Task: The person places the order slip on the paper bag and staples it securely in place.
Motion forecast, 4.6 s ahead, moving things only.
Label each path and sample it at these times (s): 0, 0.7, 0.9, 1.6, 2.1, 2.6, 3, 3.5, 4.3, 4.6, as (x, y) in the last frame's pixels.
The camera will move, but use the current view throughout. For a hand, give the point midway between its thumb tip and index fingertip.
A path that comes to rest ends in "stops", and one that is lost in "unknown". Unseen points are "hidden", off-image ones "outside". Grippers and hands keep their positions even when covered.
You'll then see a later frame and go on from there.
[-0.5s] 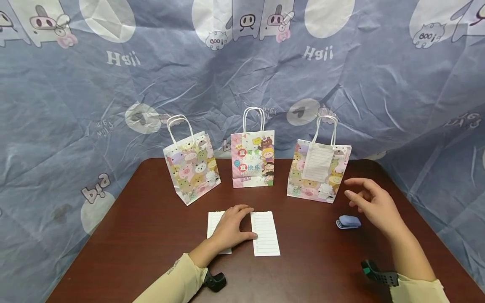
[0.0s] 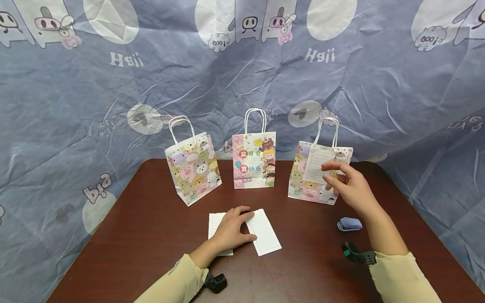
right hand: (329, 172) (304, 158) (298, 154) (283, 135) (279, 132) (275, 133) (273, 136) (274, 139) (275, 143) (276, 144)

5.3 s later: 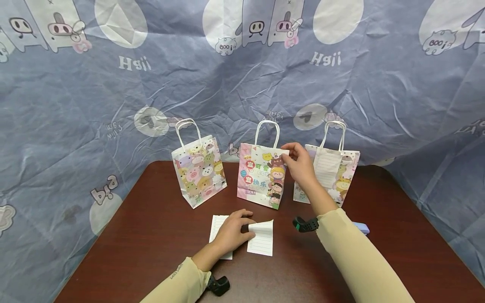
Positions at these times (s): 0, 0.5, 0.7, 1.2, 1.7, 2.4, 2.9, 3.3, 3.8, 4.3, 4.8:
pink paper bag with cartoon children and lettering: (262, 176) (269, 182) (270, 185) (275, 190) (278, 194) (278, 194) (276, 195) (277, 195) stops
white lined order slip: (261, 237) (261, 229) (264, 223) (268, 207) (281, 188) (282, 179) (282, 177) (280, 185) stops
left hand: (260, 229) (261, 223) (262, 221) (266, 211) (278, 191) (279, 180) (272, 174) (275, 158) (275, 166) (275, 168) (278, 173)
right hand: (288, 151) (295, 157) (297, 158) (303, 165) (303, 173) (298, 175) (298, 176) (298, 174) (300, 171) stops

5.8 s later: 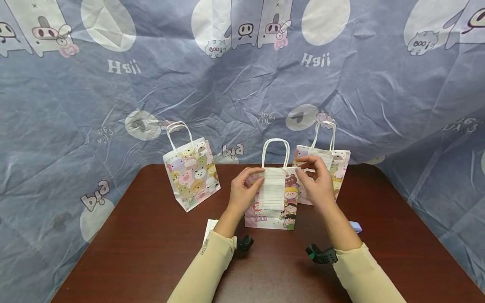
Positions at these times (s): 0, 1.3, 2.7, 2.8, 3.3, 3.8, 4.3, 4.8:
small light blue stapler: (354, 227) (354, 227) (349, 227) (349, 227) (351, 222) (352, 218) (357, 209) (358, 203)
right hand: (304, 164) (361, 203) (354, 224) (354, 224) (358, 220) (360, 216) (365, 208) (365, 201)

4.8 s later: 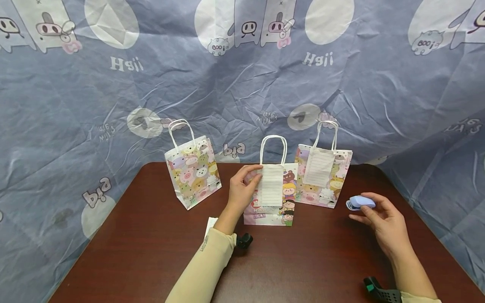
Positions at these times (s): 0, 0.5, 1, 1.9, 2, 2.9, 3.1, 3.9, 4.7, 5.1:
small light blue stapler: (360, 203) (358, 194) (350, 188) (325, 177) (323, 177) (310, 169) (308, 169) (300, 166) (287, 160) (279, 161)
right hand: (367, 201) (367, 190) (355, 184) (331, 176) (329, 176) (314, 167) (312, 166) (304, 167) (290, 161) (281, 162)

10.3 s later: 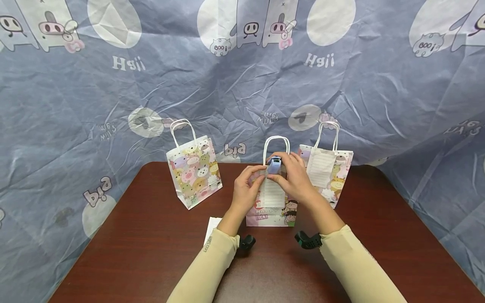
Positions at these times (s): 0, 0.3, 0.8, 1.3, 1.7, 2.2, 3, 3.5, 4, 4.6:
pink paper bag with cartoon children and lettering: (273, 195) (272, 195) (271, 194) (266, 191) (260, 185) (260, 183) (263, 179) (263, 176) (265, 173) (268, 171)
white lined order slip: (273, 187) (273, 187) (271, 185) (266, 183) (259, 178) (260, 176) (264, 170) (265, 167) (266, 165) (268, 163)
small light blue stapler: (274, 166) (276, 166) (278, 165) (292, 163) (306, 171) (314, 190) (321, 209) (326, 220) (327, 224) (326, 226)
left hand: (272, 172) (270, 172) (266, 174) (261, 170) (253, 166) (254, 165) (260, 158) (261, 154) (260, 152) (262, 150)
right hand: (275, 168) (275, 167) (276, 166) (291, 163) (307, 172) (319, 190) (327, 209) (332, 216) (332, 220) (331, 221)

